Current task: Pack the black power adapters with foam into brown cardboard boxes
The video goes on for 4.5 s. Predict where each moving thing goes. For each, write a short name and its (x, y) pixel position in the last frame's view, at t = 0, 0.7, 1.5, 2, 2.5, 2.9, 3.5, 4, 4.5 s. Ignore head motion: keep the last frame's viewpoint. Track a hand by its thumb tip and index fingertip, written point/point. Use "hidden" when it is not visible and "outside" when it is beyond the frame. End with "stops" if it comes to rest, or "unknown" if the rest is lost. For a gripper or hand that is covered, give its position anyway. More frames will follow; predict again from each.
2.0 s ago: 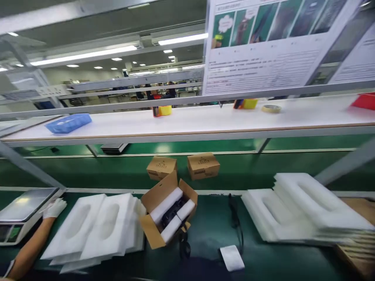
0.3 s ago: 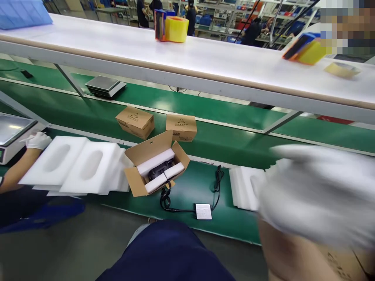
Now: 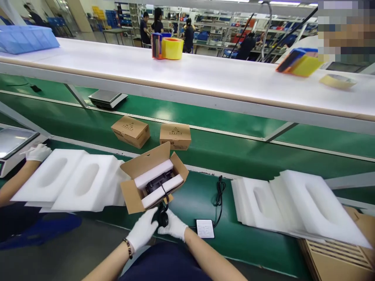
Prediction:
brown cardboard box with foam insert: (155, 183) (152, 182) (153, 183) (152, 186) (149, 188) (149, 188) (151, 189) (151, 190) (152, 197)
left hand: (156, 218)/(156, 206) (173, 188)/(180, 177) (180, 181)/(180, 183) unknown
right hand: (157, 231)/(157, 210) (185, 191)/(185, 192) (180, 187)/(173, 182) (177, 182)/(174, 180) (182, 190)/(178, 188) (172, 197)/(177, 188) (169, 172)/(172, 172) (170, 178)/(172, 175) (171, 187)/(171, 184)

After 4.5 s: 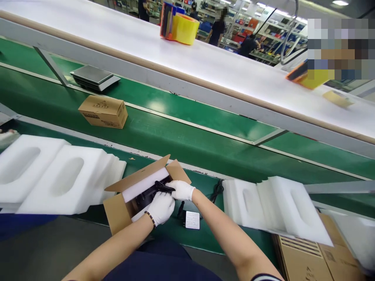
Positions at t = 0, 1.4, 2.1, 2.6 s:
brown cardboard box with foam insert: (145, 195) (148, 193) (147, 222) (147, 222)
black power adapter with cables: (192, 220) (237, 235) (186, 215) (175, 194)
left hand: (173, 199)/(173, 199) (180, 197)/(180, 186) (213, 238)/(173, 195) (151, 202)/(158, 214)
right hand: (167, 187)/(168, 182) (251, 258)/(227, 220) (198, 217)/(179, 212) (188, 195)/(176, 185)

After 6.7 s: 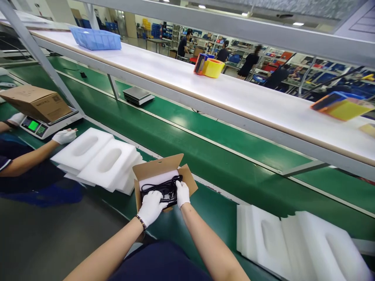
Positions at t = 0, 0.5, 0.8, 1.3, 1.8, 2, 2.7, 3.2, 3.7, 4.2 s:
black power adapter with cables: (167, 191) (168, 188) (168, 189) (167, 188) (167, 189) (164, 192) (166, 190) (165, 189) (163, 189) (159, 191)
left hand: (166, 203)/(161, 200) (166, 195)/(164, 195) (164, 192)/(163, 193) (161, 187)/(164, 185) (164, 190)/(169, 186) (166, 200)/(173, 194) (172, 193)/(171, 181) (158, 194)/(158, 184) (157, 193)/(158, 185) (137, 193)/(132, 180)
right hand: (177, 181)/(176, 181) (178, 189)/(176, 184) (178, 192)/(173, 187) (176, 188)/(171, 184) (167, 186)/(170, 185) (177, 195)/(173, 189) (173, 190)/(170, 186) (171, 192)/(169, 184) (171, 190)/(167, 183) (163, 195)/(163, 183)

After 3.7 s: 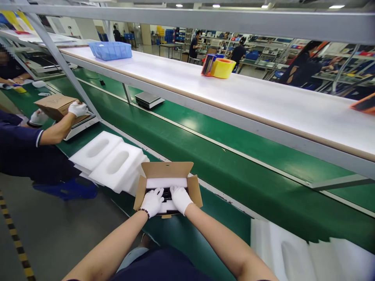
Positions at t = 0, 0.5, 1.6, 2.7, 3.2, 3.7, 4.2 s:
brown cardboard box with foam insert: (168, 190) (168, 190) (174, 193) (167, 200) (167, 197) stops
black power adapter with cables: (167, 194) (163, 195) (179, 198) hidden hidden hidden hidden
left hand: (161, 197)/(162, 189) (140, 197)/(136, 183) (169, 201)/(175, 194) unknown
right hand: (176, 196)/(171, 187) (167, 201)/(168, 188) (207, 211)/(211, 199) (185, 217)/(192, 206) (184, 216)/(188, 205) (183, 219)/(179, 211) (167, 215)/(166, 206)

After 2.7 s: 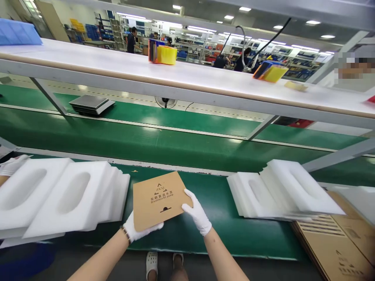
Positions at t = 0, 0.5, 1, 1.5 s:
right hand: (184, 205)/(186, 192) (182, 205)/(182, 193) (183, 208)/(176, 204) (167, 215)/(162, 207)

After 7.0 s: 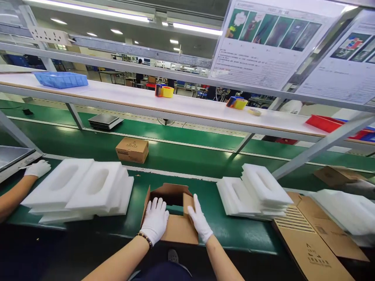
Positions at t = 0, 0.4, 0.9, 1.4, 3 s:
brown folding cardboard box: (171, 215) (170, 216) (171, 215) (174, 214) (178, 199)
left hand: (166, 213)/(166, 203) (155, 201)/(149, 187) (162, 209)/(165, 191) (158, 185)/(156, 197) (172, 224)/(171, 223)
right hand: (190, 206)/(195, 195) (185, 210)/(188, 191) (179, 217)/(180, 191) (195, 194)/(192, 194) (181, 174)/(176, 173)

